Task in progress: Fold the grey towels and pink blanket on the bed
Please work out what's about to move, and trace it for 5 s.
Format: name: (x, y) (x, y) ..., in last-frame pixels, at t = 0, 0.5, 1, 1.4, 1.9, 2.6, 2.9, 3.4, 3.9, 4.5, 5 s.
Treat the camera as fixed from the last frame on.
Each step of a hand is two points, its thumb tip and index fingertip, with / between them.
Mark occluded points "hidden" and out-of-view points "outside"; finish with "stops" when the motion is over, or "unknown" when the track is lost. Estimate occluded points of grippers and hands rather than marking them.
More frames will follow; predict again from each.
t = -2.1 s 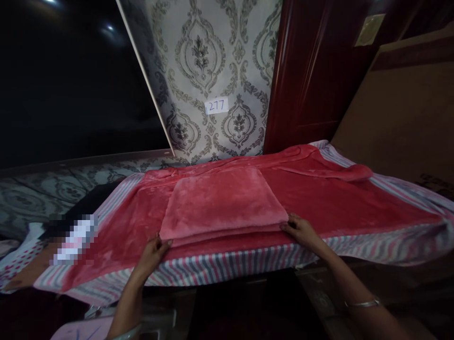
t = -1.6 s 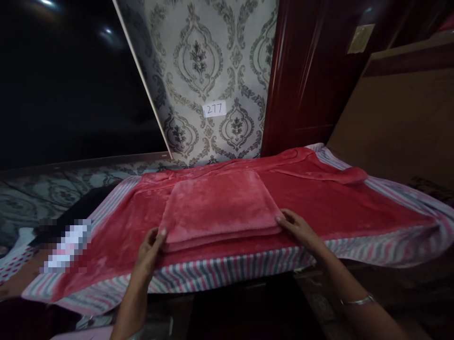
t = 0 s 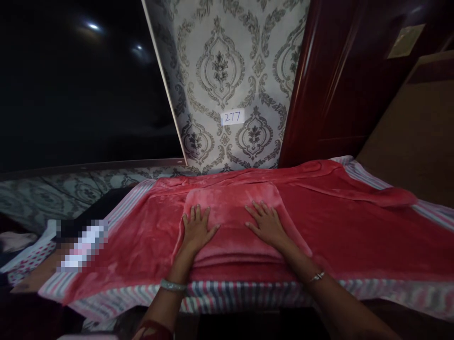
left hand: (217, 225)/(207, 209) (245, 249)/(242, 226) (246, 254)/(246, 234) (244, 255)/(245, 234) (243, 252)/(243, 233) (233, 205)/(236, 196) (232, 205)/(235, 197) (239, 201)/(239, 191) (267, 203)/(272, 196) (270, 205)/(273, 197) (222, 195)/(225, 189)

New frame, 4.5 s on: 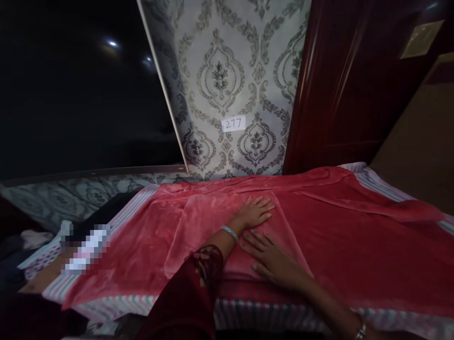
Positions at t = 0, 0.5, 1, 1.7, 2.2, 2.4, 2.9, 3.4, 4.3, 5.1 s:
folded pink fleece blanket: (234, 233) (234, 233) (234, 233) (234, 233) (234, 233) (234, 233) (234, 234) (233, 228) (242, 243) (243, 248)
left hand: (271, 215)/(275, 206) (221, 203)/(225, 197) (214, 214)/(217, 204) (214, 214)/(216, 203) (221, 244)/(225, 226) (220, 242)/(224, 225) (186, 271)/(194, 247) (164, 227)/(169, 210) unknown
right hand: (249, 267)/(239, 243) (215, 256)/(207, 241) (190, 269)/(182, 251) (191, 285)/(182, 262) (237, 283)/(227, 254) (237, 282)/(226, 255) (304, 274)/(283, 247) (318, 221)/(303, 208) (288, 188)/(284, 187) (245, 226)/(240, 213)

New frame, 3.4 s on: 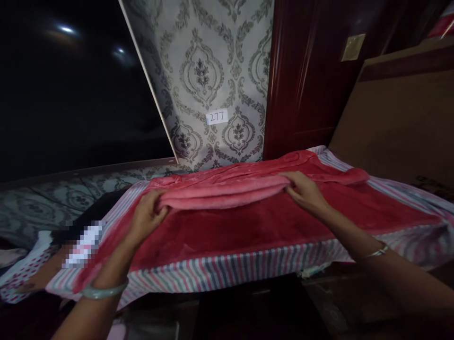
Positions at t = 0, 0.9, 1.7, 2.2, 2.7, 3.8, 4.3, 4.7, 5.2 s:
folded pink fleece blanket: (223, 192) (232, 215) stops
right hand: (285, 185)/(275, 178) (265, 168)/(263, 169) (234, 204)/(229, 195) (248, 193)/(247, 185) (253, 193)/(251, 185) (242, 233)/(237, 216) (247, 221)/(241, 210) (213, 223)/(207, 210) (214, 227)/(208, 216)

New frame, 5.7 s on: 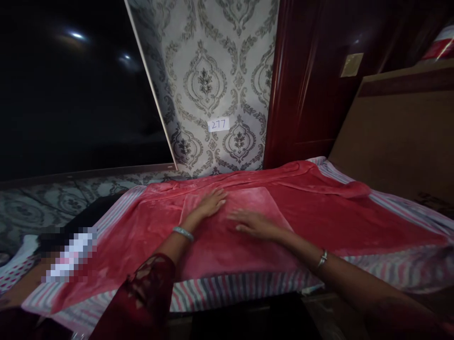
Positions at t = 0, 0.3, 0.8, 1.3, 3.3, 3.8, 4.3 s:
folded pink fleece blanket: (231, 229) (231, 229) (231, 229) (231, 229) (227, 232) (233, 225) (247, 217)
left hand: (224, 202)/(227, 195) (247, 201)/(250, 196) (246, 202)/(250, 197) (234, 200)/(239, 196) unknown
right hand: (234, 232)/(225, 222) (244, 226)/(237, 214) (251, 250)/(240, 234) (242, 261)/(229, 241) (271, 210)/(269, 200) (278, 201)/(271, 191) (288, 187)/(282, 179)

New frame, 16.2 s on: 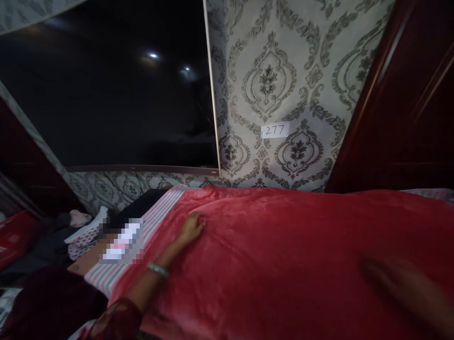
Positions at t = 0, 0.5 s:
left hand: (202, 222)/(204, 216) (203, 191)/(200, 190)
right hand: (371, 264)/(360, 259) (267, 217)/(260, 216)

